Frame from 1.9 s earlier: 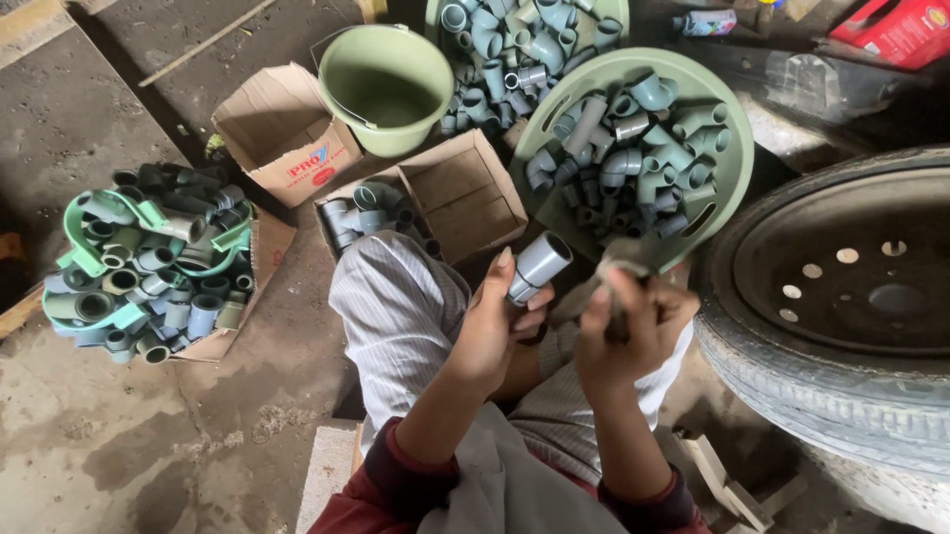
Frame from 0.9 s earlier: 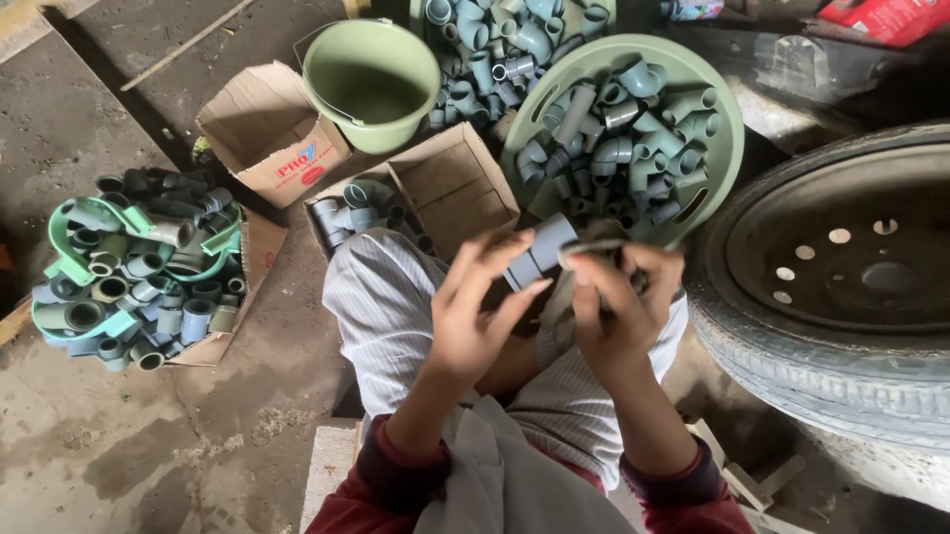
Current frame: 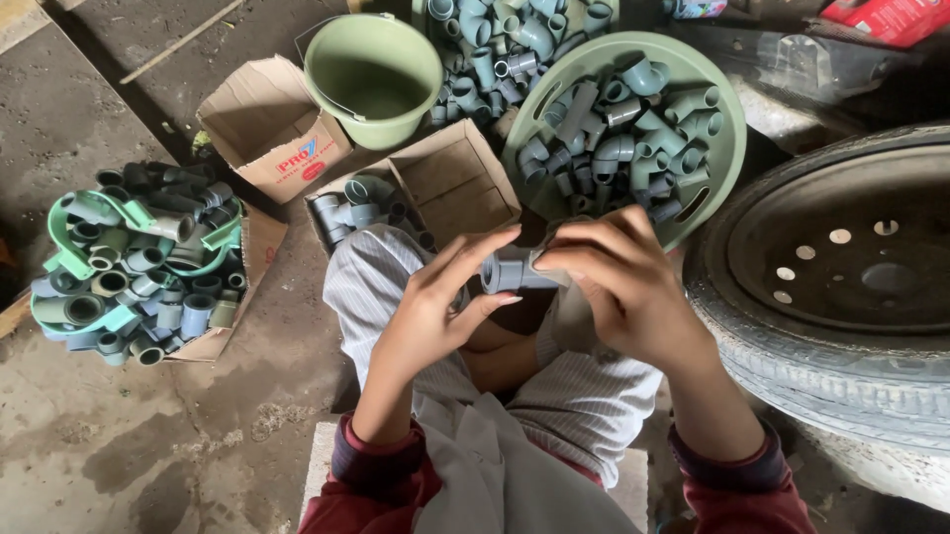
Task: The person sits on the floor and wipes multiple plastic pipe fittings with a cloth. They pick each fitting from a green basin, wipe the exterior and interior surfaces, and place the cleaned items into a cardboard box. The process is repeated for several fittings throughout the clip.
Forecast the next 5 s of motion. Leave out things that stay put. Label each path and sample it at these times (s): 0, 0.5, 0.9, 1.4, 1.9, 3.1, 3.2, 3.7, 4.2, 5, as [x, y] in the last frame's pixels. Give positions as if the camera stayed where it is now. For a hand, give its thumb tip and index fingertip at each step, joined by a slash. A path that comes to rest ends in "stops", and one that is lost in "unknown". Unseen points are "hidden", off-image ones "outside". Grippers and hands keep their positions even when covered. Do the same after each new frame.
blue-gray plastic pipe coupling: [521, 270] [526, 292] [519, 239] [514, 276] [535, 316] [502, 273] [516, 280] [499, 286] [512, 277] [530, 294]
gray-beige wiping cloth: [572, 304] [572, 329] [544, 326] [562, 255] [570, 329] [567, 293] [576, 261] [546, 269] [543, 296] [597, 235]
left hand: [514, 295]/[516, 231] [511, 310]/[518, 251] [508, 264]/[497, 228] [520, 295]/[515, 255] [513, 325]/[532, 289] [471, 272]/[487, 215] [480, 278]/[502, 228] [462, 273]/[496, 228] [499, 291]/[505, 257] [540, 310]/[525, 283]
right hand: [580, 255]/[538, 262] [581, 269]/[557, 266] [553, 289]/[526, 279] [600, 276]/[532, 289] [574, 287]/[551, 293] [579, 306]/[561, 303] [576, 301]/[554, 294] [548, 292]/[511, 299] [564, 304]/[562, 261] [599, 264]/[571, 260]

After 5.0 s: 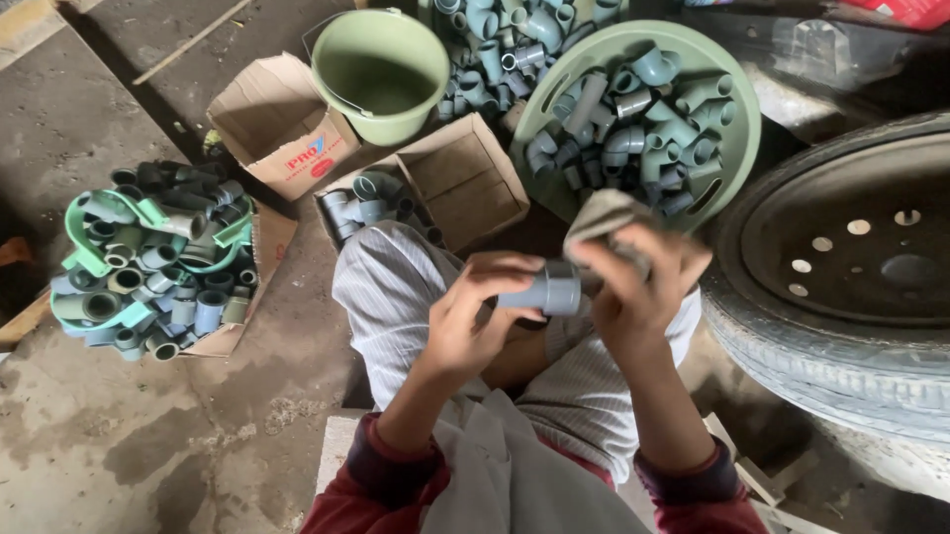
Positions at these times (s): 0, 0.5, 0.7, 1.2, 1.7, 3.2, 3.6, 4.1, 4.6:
blue-gray plastic pipe coupling: [540, 289] [546, 306] [547, 314] [551, 332] [545, 321] [530, 265] [379, 177] [345, 198] hidden
gray-beige wiping cloth: [609, 230] [593, 250] [585, 245] [580, 283] [577, 273] [552, 328] [457, 253] [399, 230] [431, 225]
left hand: [551, 306]/[535, 278] [541, 310]/[533, 306] [536, 316]/[532, 315] [546, 332]/[540, 332] [547, 326]/[545, 318] [513, 269]/[519, 254] [375, 183]/[365, 162] [349, 207]/[335, 202] [407, 213]/[413, 207]
right hand: [611, 258]/[582, 255] [623, 264]/[580, 285] [613, 266]/[569, 282] [609, 293]/[570, 335] [602, 274]/[549, 312] [565, 282]/[541, 278] [440, 225]/[434, 186] [373, 204]/[366, 192] [420, 190]/[422, 191]

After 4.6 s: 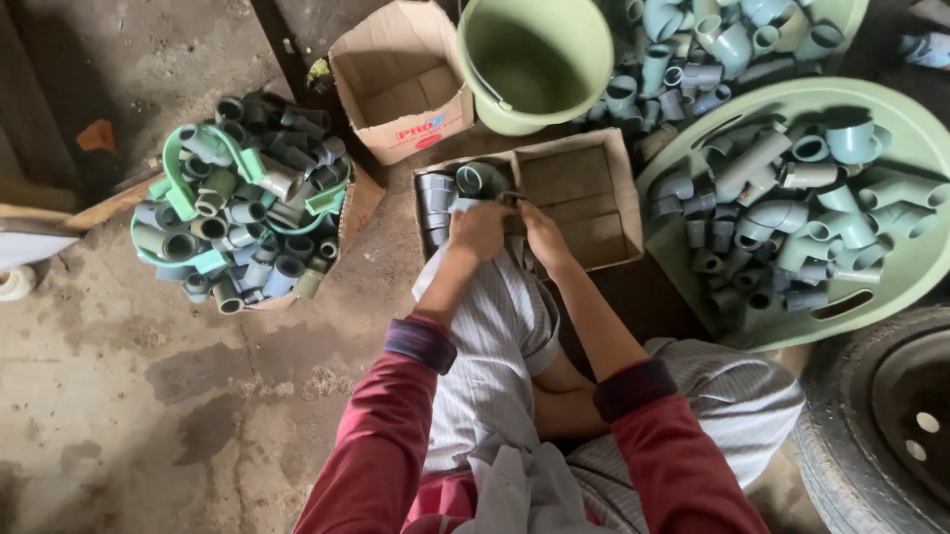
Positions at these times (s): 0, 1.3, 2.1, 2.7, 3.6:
gray-beige wiping cloth: [522, 245] [500, 215] [500, 215] [509, 222] [788, 453]
gray-green plastic pipe fitting: hidden [730, 288] [743, 358] [490, 314] [787, 442]
left hand: [498, 219]/[505, 212] [718, 292]/[707, 286] [701, 401]/[743, 347] [511, 335]/[497, 325] [739, 474]/[768, 352]
right hand: [525, 207]/[522, 202] [717, 329]/[729, 295] [688, 357]/[757, 349] [523, 245]/[531, 232] [739, 423]/[764, 444]

